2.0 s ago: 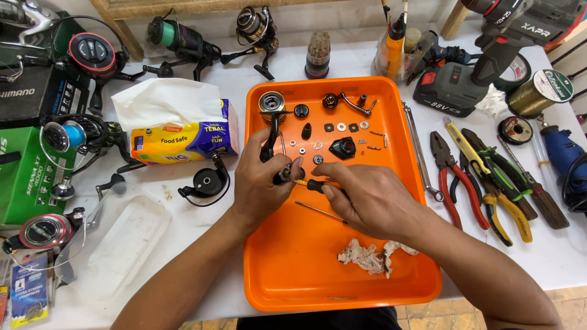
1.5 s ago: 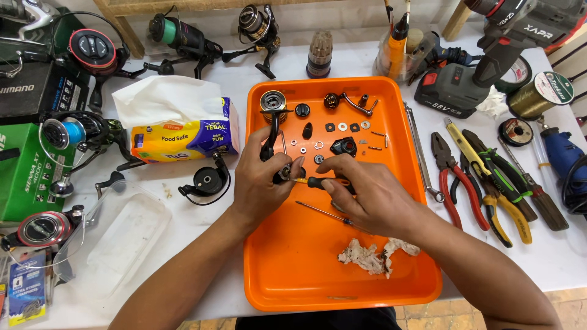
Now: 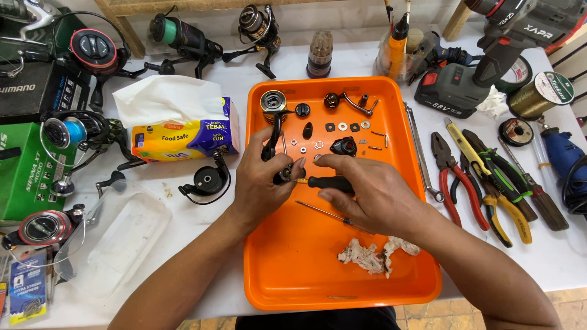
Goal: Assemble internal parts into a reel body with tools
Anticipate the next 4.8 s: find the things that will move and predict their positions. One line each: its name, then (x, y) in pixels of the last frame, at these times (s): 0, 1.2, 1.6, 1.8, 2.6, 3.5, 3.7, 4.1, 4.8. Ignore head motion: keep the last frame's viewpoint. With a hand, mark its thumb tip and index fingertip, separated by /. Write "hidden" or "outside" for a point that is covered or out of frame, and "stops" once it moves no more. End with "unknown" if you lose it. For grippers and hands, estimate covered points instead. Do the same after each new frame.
black and orange screwdriver: (325, 182) (328, 181) (325, 179) (326, 180) (325, 180) (332, 176) (332, 175) (331, 175) (328, 169)
right hand: (321, 187)/(318, 156) (326, 186)/(317, 171) (325, 183)/(316, 168) (330, 179)/(320, 168) (327, 189)/(321, 159) (332, 170)/(323, 162) (332, 169)/(323, 161) (339, 167)/(328, 159) (326, 179)/(323, 150)

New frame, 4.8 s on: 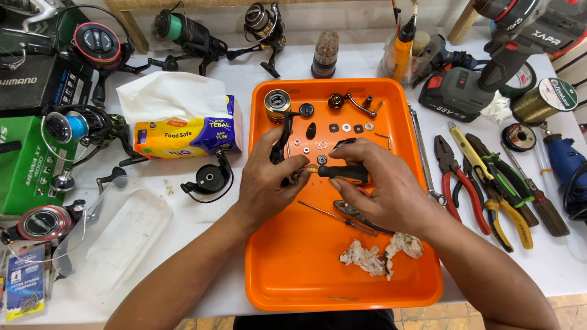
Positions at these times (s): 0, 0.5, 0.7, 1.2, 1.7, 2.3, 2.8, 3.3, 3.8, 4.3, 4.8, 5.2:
black and orange screwdriver: (335, 171) (336, 174) (338, 172) (332, 179) (332, 179) (332, 181) (333, 180) (330, 179) (331, 181) (334, 182) (333, 182) (332, 186)
right hand: (333, 181)/(330, 152) (334, 180)/(333, 146) (340, 174)/(332, 155) (332, 180)/(324, 166) (335, 179)/(326, 166) (334, 179)/(326, 168) (335, 177)/(328, 168) (332, 184)/(327, 161) (328, 185)/(321, 162) (335, 178)/(328, 173) (329, 186)/(323, 172) (337, 178)/(327, 167)

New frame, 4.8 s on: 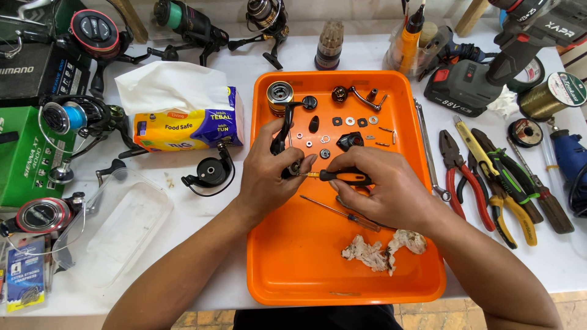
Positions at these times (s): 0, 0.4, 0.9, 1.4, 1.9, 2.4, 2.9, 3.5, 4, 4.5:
right hand: (332, 180)/(327, 165) (341, 172)/(331, 160) (335, 184)/(328, 156) (334, 187)/(325, 156) (331, 189)/(324, 156) (330, 190)/(325, 157) (331, 187)/(329, 150) (336, 181)/(330, 153) (330, 186)/(323, 156) (345, 180)/(332, 161)

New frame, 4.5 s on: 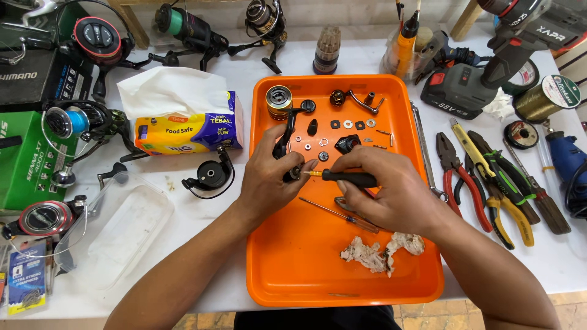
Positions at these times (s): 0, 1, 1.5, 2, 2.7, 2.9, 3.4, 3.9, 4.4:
black and orange screwdriver: (340, 177) (332, 179) (332, 179) (337, 174) (338, 177) (338, 176) (352, 166) (346, 168) (345, 168)
left hand: (313, 159)/(300, 164) (314, 161)/(301, 164) (315, 163)/(302, 165) (328, 178)/(312, 156) (329, 184)/(316, 159) (328, 183)/(315, 161) stops
right hand: (343, 182)/(330, 164) (330, 186)/(322, 159) (330, 185)/(329, 151) (338, 172)/(333, 142) (337, 181)/(335, 147) (334, 182)/(333, 144) (356, 166)/(346, 156) (349, 161)/(339, 152) (353, 163)/(343, 147)

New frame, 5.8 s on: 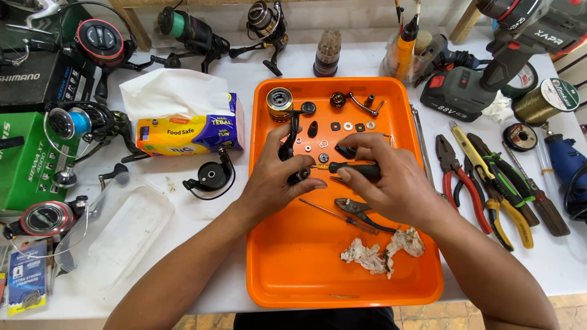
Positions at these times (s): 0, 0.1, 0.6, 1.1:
black and orange screwdriver: (347, 170) (346, 169) (342, 178) (339, 179)
right hand: (349, 167)/(344, 140) (343, 173)/(340, 140) (338, 183)/(332, 164) (335, 180)/(329, 162)

